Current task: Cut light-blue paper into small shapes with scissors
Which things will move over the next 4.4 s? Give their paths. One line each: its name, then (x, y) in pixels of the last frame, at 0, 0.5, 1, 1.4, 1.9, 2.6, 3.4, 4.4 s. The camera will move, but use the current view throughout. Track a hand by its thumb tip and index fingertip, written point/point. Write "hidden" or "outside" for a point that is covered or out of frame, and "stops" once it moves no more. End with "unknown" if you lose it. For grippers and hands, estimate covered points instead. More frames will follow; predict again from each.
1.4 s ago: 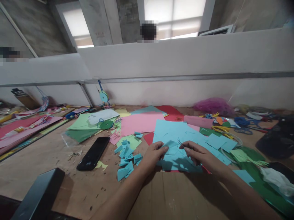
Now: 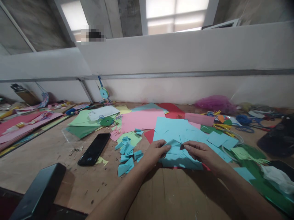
left hand: (172, 146)/(167, 152) (175, 147)/(169, 154) (175, 148)/(169, 153) (174, 145)/(168, 152) (178, 151)/(175, 148) (173, 144)/(172, 150) (174, 143)/(175, 143) (172, 144)/(171, 145)
right hand: (184, 145)/(181, 150) (183, 147)/(182, 152) (183, 147)/(182, 152) (183, 143)/(181, 146) (181, 149)/(183, 147) (181, 145)/(180, 146) (182, 144)/(175, 144) (182, 148)/(173, 145)

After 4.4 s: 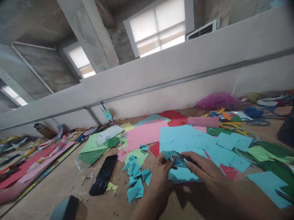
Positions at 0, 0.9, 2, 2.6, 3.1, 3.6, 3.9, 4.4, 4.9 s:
small red-handled thread snips: (183, 157) (181, 157) (182, 158) (181, 157) (182, 157) (181, 157) (181, 157) (181, 157) (185, 149)
left hand: (176, 157)/(176, 158) (175, 157)/(177, 158) (174, 155)/(174, 152) (172, 155)/(172, 151) (173, 156)/(173, 153) (173, 156)/(175, 153) (174, 156)/(176, 153) (176, 158)/(178, 156) (173, 155)/(175, 151)
right hand: (185, 162)/(177, 159) (184, 161)/(179, 164) (184, 161)/(179, 163) (184, 160)/(175, 157) (186, 160)/(177, 157) (184, 160)/(177, 158) (185, 160)/(177, 159) (185, 160)/(177, 158) (188, 153)/(182, 151)

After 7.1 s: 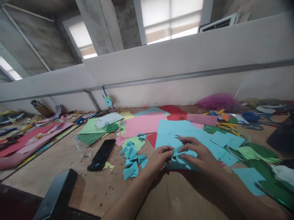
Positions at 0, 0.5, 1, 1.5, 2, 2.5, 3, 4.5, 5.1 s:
small folded light-blue paper: (178, 153) (181, 148) (179, 145) (178, 145) (179, 145) (179, 145) (180, 148) (172, 154) (176, 153)
right hand: (182, 154)/(180, 154) (182, 150)/(181, 143) (185, 147)/(185, 147) (185, 147)/(186, 148) (187, 145)/(189, 146) (187, 145)/(189, 147) (184, 148)/(186, 149) (181, 158)/(177, 158) (181, 155)/(182, 158)

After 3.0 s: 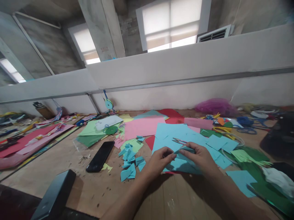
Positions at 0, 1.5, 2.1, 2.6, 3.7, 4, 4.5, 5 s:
small folded light-blue paper: (176, 150) (168, 156) (172, 155) (170, 152) (174, 154) (174, 154) (172, 153) (172, 152)
right hand: (180, 150)/(182, 151) (176, 160)/(173, 159) (177, 157)/(178, 160) (176, 154)/(179, 157) (177, 153)/(181, 158) (178, 153)/(182, 158) (179, 155)/(176, 154) (179, 159)/(176, 159)

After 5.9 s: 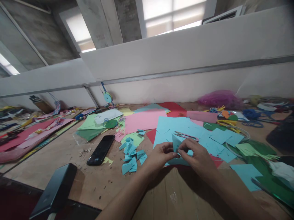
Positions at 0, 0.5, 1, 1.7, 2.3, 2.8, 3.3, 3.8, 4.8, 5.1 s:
small folded light-blue paper: (177, 145) (180, 147) (183, 145) (183, 146) (183, 146) (183, 148) (181, 149) (178, 151) (173, 148) (165, 141)
left hand: (182, 155)/(182, 148) (181, 157)/(176, 139) (180, 151)/(178, 153) (179, 149)/(176, 153) (177, 145)/(177, 150) (180, 147)/(177, 152) (180, 147)/(177, 154) (176, 149)/(174, 156) (173, 143)/(171, 148) (165, 137)/(162, 142)
right hand: (181, 150)/(181, 153) (180, 151)/(183, 154) (181, 146)/(179, 146) (179, 148)/(178, 147) (181, 145)/(178, 143) (179, 147)/(181, 149) (181, 145)/(183, 146) (178, 150)/(184, 154) (175, 149)/(179, 159) (179, 146)/(181, 154)

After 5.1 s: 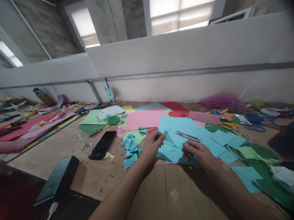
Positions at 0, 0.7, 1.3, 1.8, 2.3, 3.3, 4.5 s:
small folded light-blue paper: (168, 139) (175, 150) (172, 154) (173, 155) (173, 155) (176, 152) (177, 151)
left hand: (168, 135)/(164, 140) (175, 143)/(172, 148) (173, 145)/(169, 148) (176, 148)/(172, 151) (177, 149)/(173, 152) (176, 148)/(176, 153) (178, 147)/(176, 152)
right hand: (182, 144)/(183, 152) (176, 152)/(183, 161) (180, 157)/(176, 153) (181, 160)/(176, 159) (178, 158)/(175, 160) (178, 151)/(183, 155) (179, 149)/(182, 153)

